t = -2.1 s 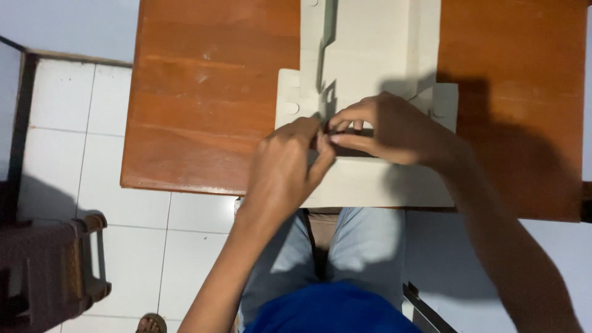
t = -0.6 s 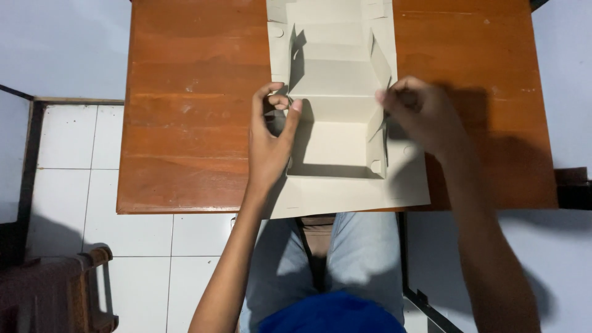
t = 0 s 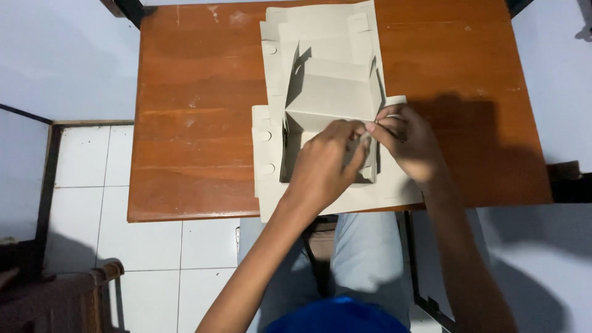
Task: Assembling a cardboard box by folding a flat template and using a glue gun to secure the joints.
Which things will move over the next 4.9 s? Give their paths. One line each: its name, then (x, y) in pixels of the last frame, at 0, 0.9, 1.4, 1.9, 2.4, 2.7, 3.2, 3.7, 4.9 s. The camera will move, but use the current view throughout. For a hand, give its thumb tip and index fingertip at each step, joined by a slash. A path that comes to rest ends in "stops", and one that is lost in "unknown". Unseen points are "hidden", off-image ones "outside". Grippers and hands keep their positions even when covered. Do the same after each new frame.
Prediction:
green and cream folding cardboard box: (333, 118) (332, 121) (334, 121) (331, 121) (331, 121) (333, 122) (332, 123) (339, 139) (342, 171)
left hand: (366, 147)/(363, 130) (375, 149)/(371, 138) (366, 138)/(364, 140) (367, 138)/(360, 136) (372, 145)/(365, 135) (369, 145)/(364, 138) (359, 158)/(365, 146) (339, 148)/(356, 127) (328, 128)/(339, 130)
right hand: (370, 123)/(378, 117) (375, 124)/(379, 124) (385, 128)/(376, 133) (386, 134)/(377, 135) (381, 131)/(371, 133) (396, 141)/(380, 140) (363, 154)/(371, 131) (382, 144)/(368, 121) (359, 134)/(363, 123)

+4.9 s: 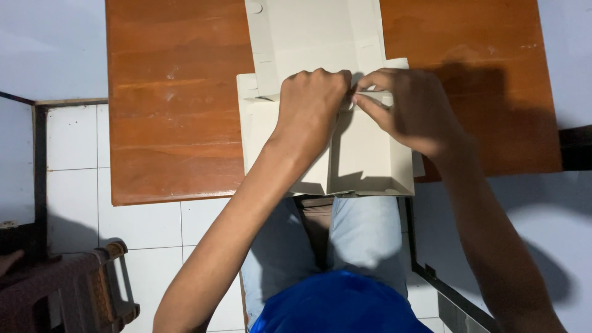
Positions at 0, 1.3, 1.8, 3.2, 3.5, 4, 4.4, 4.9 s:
green and cream folding cardboard box: (338, 143) (341, 146) (355, 118) (338, 128) (339, 126) (337, 126) (323, 113) (326, 121)
left hand: (322, 97)/(333, 98) (328, 100)/(336, 99) (288, 131)/(290, 133) (293, 144)/(296, 147) (294, 141)/(295, 147) (296, 142)/(295, 149) (290, 169)/(299, 180) (334, 170)/(326, 164)
right hand: (355, 101)/(359, 89) (354, 103)/(361, 103) (399, 118)/(415, 121) (305, 143)/(303, 138) (299, 148)/(299, 138) (297, 166)/(299, 146) (310, 160)/(313, 139) (340, 175)/(344, 163)

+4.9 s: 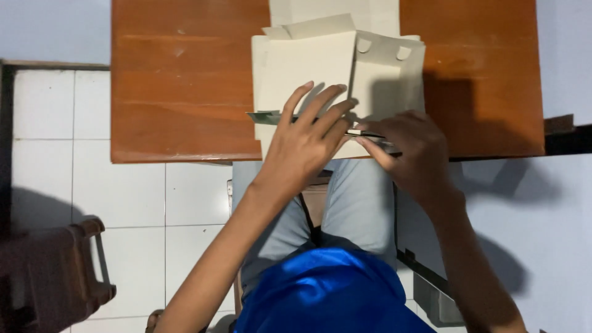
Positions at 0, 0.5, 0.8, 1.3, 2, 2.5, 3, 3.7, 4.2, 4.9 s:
green and cream folding cardboard box: (350, 81) (350, 78) (349, 79) (349, 79) (344, 67) (336, 65) (338, 75) (350, 87) (375, 75) (362, 104)
left hand: (354, 131)/(347, 123) (339, 114)/(362, 111) (321, 121)/(374, 97) (333, 114)/(367, 103) (363, 99)/(344, 110) (332, 103)/(348, 108) (312, 109)/(329, 115) (288, 37)/(266, 28) (313, 69)/outside (402, 129)/(382, 88)
right hand: (356, 138)/(361, 126) (363, 126)/(368, 127) (357, 136)/(367, 132) (358, 139)/(367, 134) (370, 102)/(376, 53) (354, 28)/(358, 28) (362, 42)/(372, 25) (400, 6)/(390, 8) (484, 9)/outside (392, 112)/(414, 64)

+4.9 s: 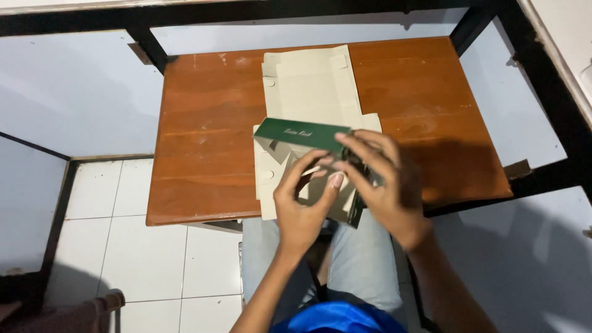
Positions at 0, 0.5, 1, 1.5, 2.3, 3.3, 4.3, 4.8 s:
green and cream folding cardboard box: (314, 162) (314, 163) (313, 159) (312, 159) (305, 161) (342, 148) (342, 145) (337, 146)
left hand: (344, 176)/(326, 151) (324, 160)/(321, 152) (326, 151)/(321, 143) (330, 156)/(323, 151) (342, 164)/(335, 158) (301, 171)/(276, 141) (314, 152)/(310, 146) (313, 152)/(308, 149)
right hand: (338, 166)/(338, 136) (335, 167)/(343, 147) (354, 148)/(350, 139) (348, 154)/(348, 144) (347, 164)/(351, 158) (381, 140)/(379, 104) (328, 151)/(331, 146) (318, 153)/(324, 146)

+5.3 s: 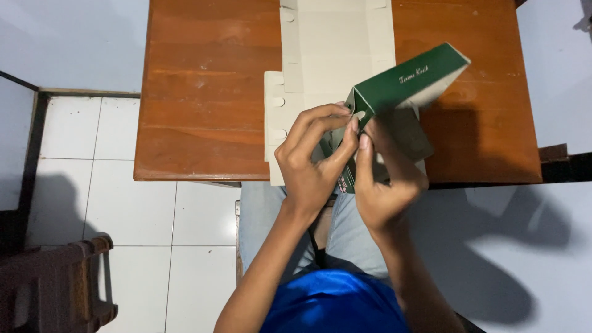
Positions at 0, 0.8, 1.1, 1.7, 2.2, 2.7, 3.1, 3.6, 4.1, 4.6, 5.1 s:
green and cream folding cardboard box: (393, 116) (400, 116) (410, 115) (414, 134) (408, 138) (387, 114) (368, 109) (371, 111) (366, 116) (368, 109) (383, 101)
left hand: (355, 121)/(353, 120) (364, 128)/(364, 127) (365, 159)/(377, 134) (364, 159)/(379, 134) (404, 173)/(387, 82) (327, 102)/(328, 71) (330, 122)/(313, 95) (342, 129)/(306, 89) (327, 161)/(308, 167) (330, 90)/(308, 92) (316, 106)/(326, 54)
right hand: (371, 133)/(373, 120) (375, 144)/(378, 128) (372, 134)/(398, 123) (406, 158)/(413, 152) (405, 174)/(405, 171) (430, 111)/(455, 87) (399, 113)/(411, 125) (399, 128)/(425, 94) (403, 161)/(430, 172) (427, 83)/(427, 109) (422, 105)/(464, 54)

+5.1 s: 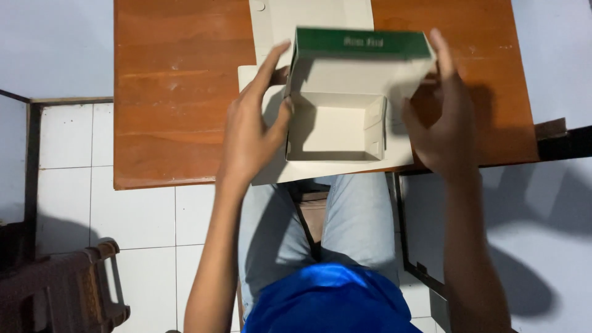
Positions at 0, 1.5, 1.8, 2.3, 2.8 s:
green and cream folding cardboard box: (350, 93) (331, 132) (328, 141) (329, 138) (344, 108)
left hand: (282, 102)/(283, 47) (298, 134)/(278, 92) (296, 136)/(274, 96) (320, 170)/(274, 111) (340, 135)/(286, 87)
right hand: (396, 92)/(435, 33) (366, 149)/(382, 104) (360, 141)/(378, 103) (364, 140)/(382, 102) (365, 153)/(389, 123)

